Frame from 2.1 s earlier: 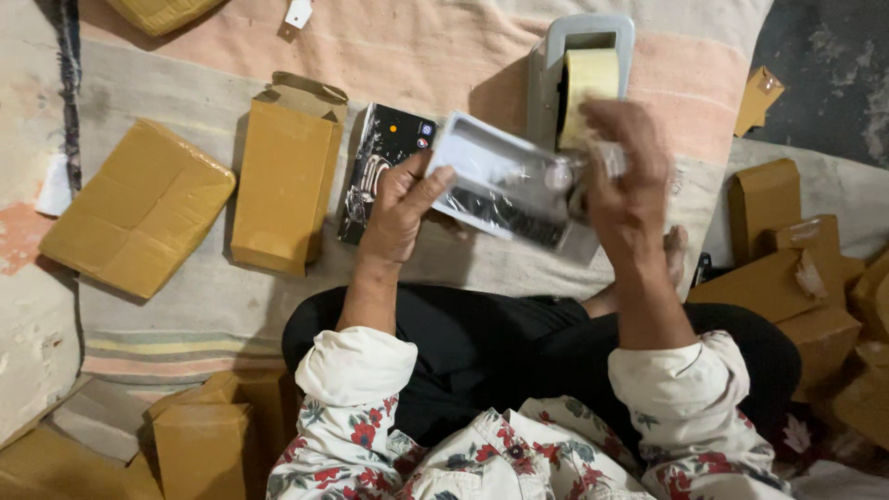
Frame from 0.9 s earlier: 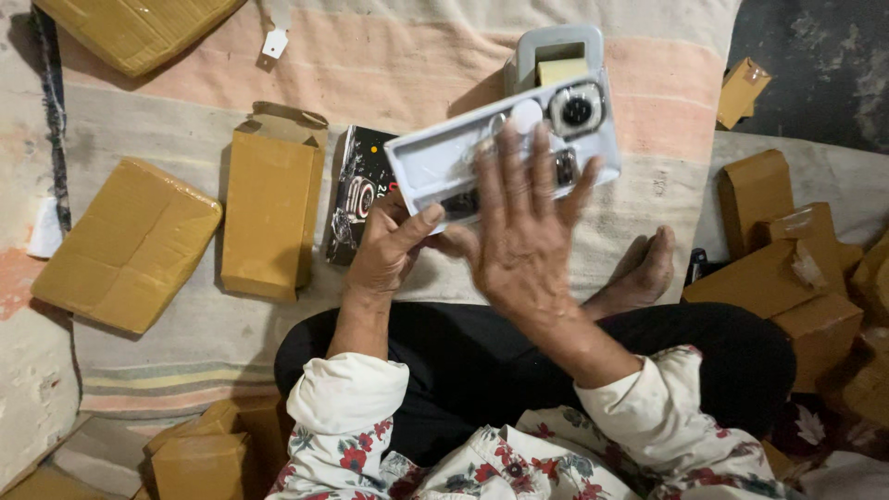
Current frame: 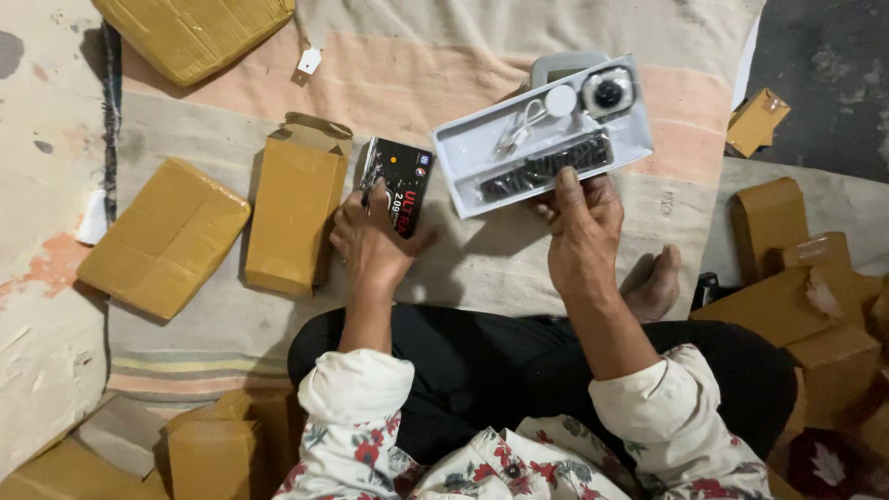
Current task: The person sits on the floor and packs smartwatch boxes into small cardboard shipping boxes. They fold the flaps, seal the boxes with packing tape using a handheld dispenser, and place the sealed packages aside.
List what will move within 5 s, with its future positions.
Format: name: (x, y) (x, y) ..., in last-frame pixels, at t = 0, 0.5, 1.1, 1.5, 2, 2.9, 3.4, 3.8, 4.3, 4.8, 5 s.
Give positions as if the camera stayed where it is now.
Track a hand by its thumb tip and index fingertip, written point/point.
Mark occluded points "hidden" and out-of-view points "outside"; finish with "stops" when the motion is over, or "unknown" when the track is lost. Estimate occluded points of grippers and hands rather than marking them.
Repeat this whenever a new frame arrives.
white smartwatch tray: (542, 136) (555, 124) (532, 144) (502, 202) hidden hidden hidden hidden (431, 174) hidden hidden
black smartwatch box lid: (394, 192) (394, 186) (420, 144) (483, 155) (488, 176) (465, 170) (419, 184) (415, 235) (466, 221) (460, 222) (443, 233)
left hand: (440, 220)/(387, 173) (421, 225)/(368, 161) (411, 189)/(400, 112) (471, 214)/(457, 110) (485, 249)/(478, 134) (410, 206)/(389, 180) (345, 196)/(332, 169) (393, 205)/(376, 175) (401, 196)/(436, 143) (433, 220)/(469, 163) (436, 195)/(452, 151)
right hand: (566, 169)/(557, 164) (572, 166)/(567, 153) (555, 180)/(543, 170) (518, 207)/(512, 186) (502, 212)/(485, 188) (489, 211)/(495, 183) (474, 216)/(517, 147) (435, 294)/(447, 193) (442, 265)/(488, 183) (447, 261)/(481, 191) (436, 273)/(469, 197)

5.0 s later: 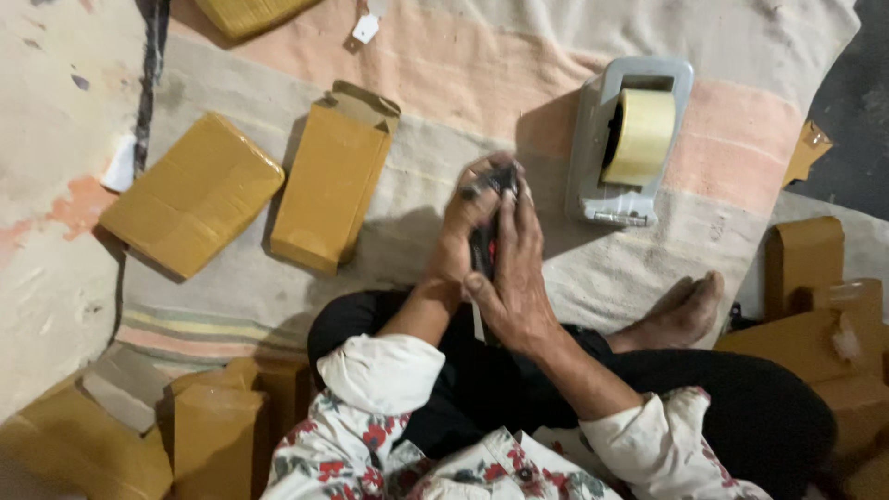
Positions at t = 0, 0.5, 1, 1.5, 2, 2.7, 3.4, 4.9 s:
white smartwatch tray: hidden hidden hidden (513, 216) (516, 223) (524, 216) (533, 214) hidden
black smartwatch box lid: (488, 229) (445, 174) (500, 207) (498, 214) (501, 219) (508, 214) (510, 213) (516, 154)
left hand: (485, 189)/(503, 145) (376, 147)/(381, 139) (509, 270)/(512, 154) (534, 276)/(502, 152) (535, 290)/(513, 163) (532, 283)/(506, 144) (526, 293)/(509, 163) (458, 161)/(414, 126)
right hand: (470, 268)/(514, 194) (504, 236)/(522, 207) (520, 249)/(552, 171) (497, 285)/(524, 169) (494, 289)/(517, 177) (503, 281)/(527, 166) (512, 272)/(536, 173) (510, 213)/(512, 214)

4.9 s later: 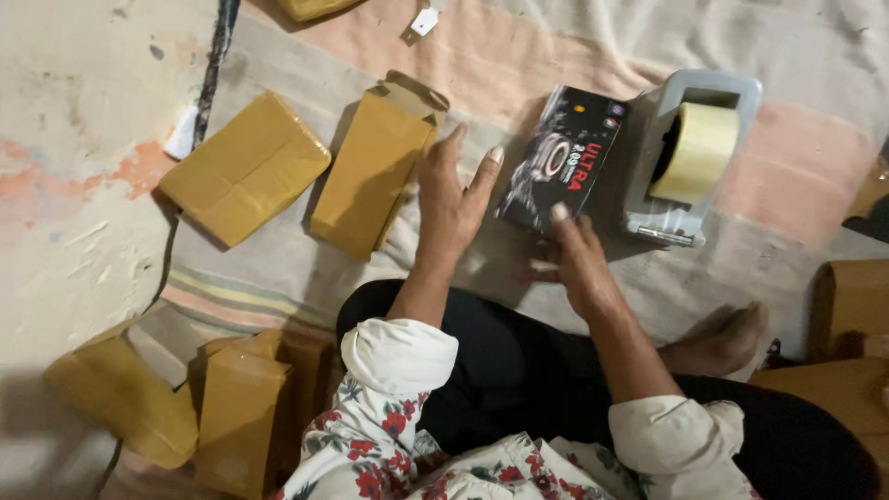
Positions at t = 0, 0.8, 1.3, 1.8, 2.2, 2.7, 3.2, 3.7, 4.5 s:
small brown cardboard shipping box: (375, 167) (394, 156) (604, 296) (563, 293) (554, 292) (547, 316) (532, 321) (548, 350) (583, 336)
left hand: (501, 163)/(460, 126) (370, 165)/(374, 152) (471, 268)/(467, 218) (514, 194)/(528, 178) (550, 208)/(555, 187) (571, 229)/(557, 230) (526, 246)/(514, 227) (574, 266)/(573, 248) (622, 270)/(626, 245)
right hand: (547, 220)/(548, 221) (549, 247)/(534, 205) (630, 223)/(660, 167) (626, 219)/(600, 201) (621, 211)/(588, 208) (612, 227)/(581, 232) (545, 246)/(545, 223) (709, 230)/(710, 240) (669, 244)/(662, 262)

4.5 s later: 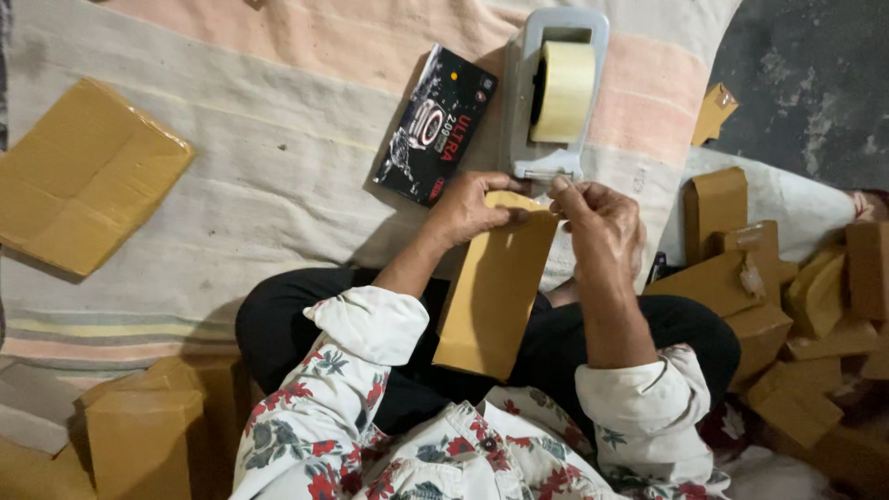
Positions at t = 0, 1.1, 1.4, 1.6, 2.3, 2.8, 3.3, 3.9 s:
small brown cardboard shipping box: (496, 287) (464, 341) (474, 314) (484, 307) (437, 292) (371, 161) (366, 185) (397, 171)
left hand: (526, 217)/(527, 191) (481, 319)/(439, 248) (490, 319)/(448, 257) (501, 317)/(476, 256) (409, 277)/(398, 227) (243, 163)/(270, 149) (270, 163)/(287, 152) (415, 258)/(377, 109)
right hand: (563, 183)/(559, 202) (516, 294)/(540, 237) (517, 304)/(588, 198) (518, 287)/(577, 202) (469, 286)/(506, 237) (549, 187)/(556, 145) (429, 204)/(438, 160) (421, 166)/(422, 151)

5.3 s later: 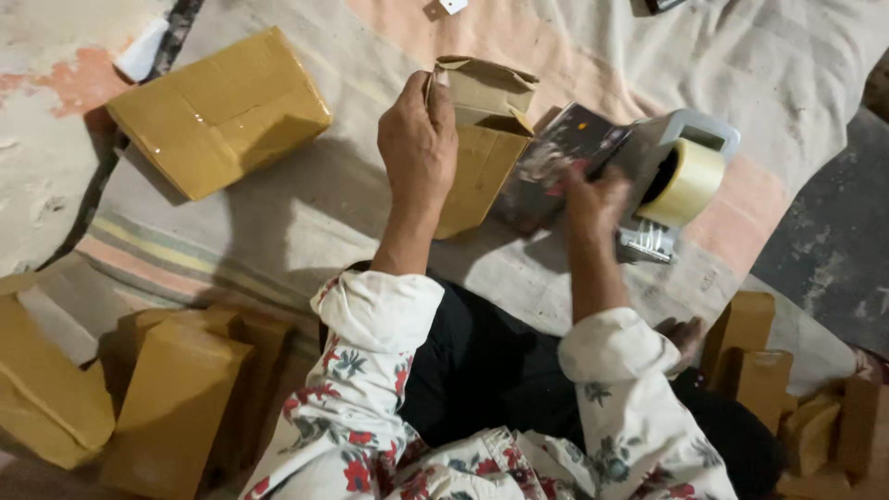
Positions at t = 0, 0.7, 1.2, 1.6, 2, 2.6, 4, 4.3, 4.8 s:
black smartwatch box lid: (558, 167) (666, 90) (533, 121) (529, 105) (546, 157) hidden hidden hidden hidden
small brown cardboard shipping box: (479, 156) (500, 180) (490, 190) (503, 154) (497, 239) (485, 253) (499, 267) (493, 267) (493, 271)
left hand: (443, 70)/(441, 92) (498, 79)/(507, 93) (487, 73)/(498, 89) (519, 117)/(485, 53) (527, 180)/(518, 108) (522, 200)/(504, 160) (534, 171)/(532, 177) (532, 172)/(527, 179) (533, 174)/(538, 174)
right hand: (563, 159)/(576, 155) (657, 131)/(681, 117) (541, 160)/(631, 89) (542, 166)/(620, 115) (541, 195)/(584, 149) (531, 197)/(536, 195) (588, 212)/(572, 201) (577, 206)/(568, 208) (570, 203)/(563, 202)

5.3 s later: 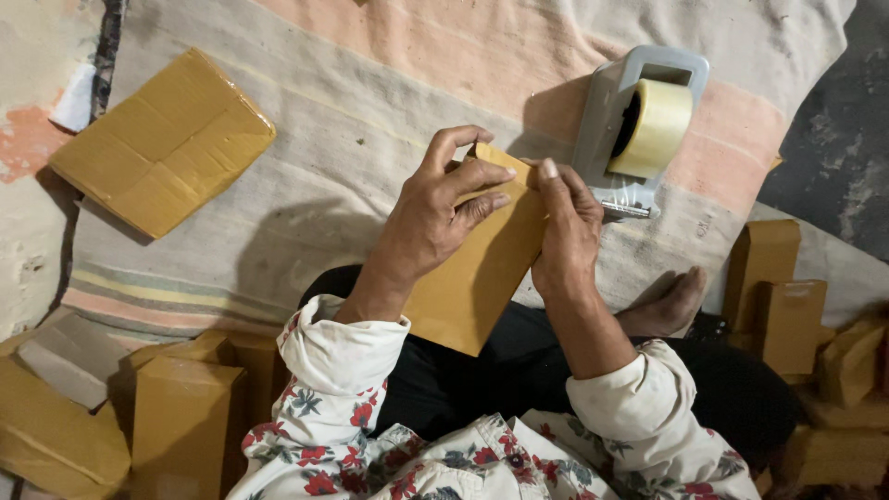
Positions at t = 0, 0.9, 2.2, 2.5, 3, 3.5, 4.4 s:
small brown cardboard shipping box: (475, 258) (498, 273) (548, 290) (544, 288) (532, 288) (531, 323) (555, 336)
left hand: (507, 198)/(507, 171) (545, 234)/(541, 202) (591, 225)/(575, 212) (592, 225)/(577, 210) (565, 215)/(562, 202) (533, 302)/(521, 276) (541, 366)/(580, 318)
right hand: (550, 166)/(533, 170) (641, 196)/(654, 194) (625, 239)/(609, 253) (621, 241)/(605, 256) (602, 245)/(596, 259) (588, 292)/(570, 315) (560, 338)/(560, 349)

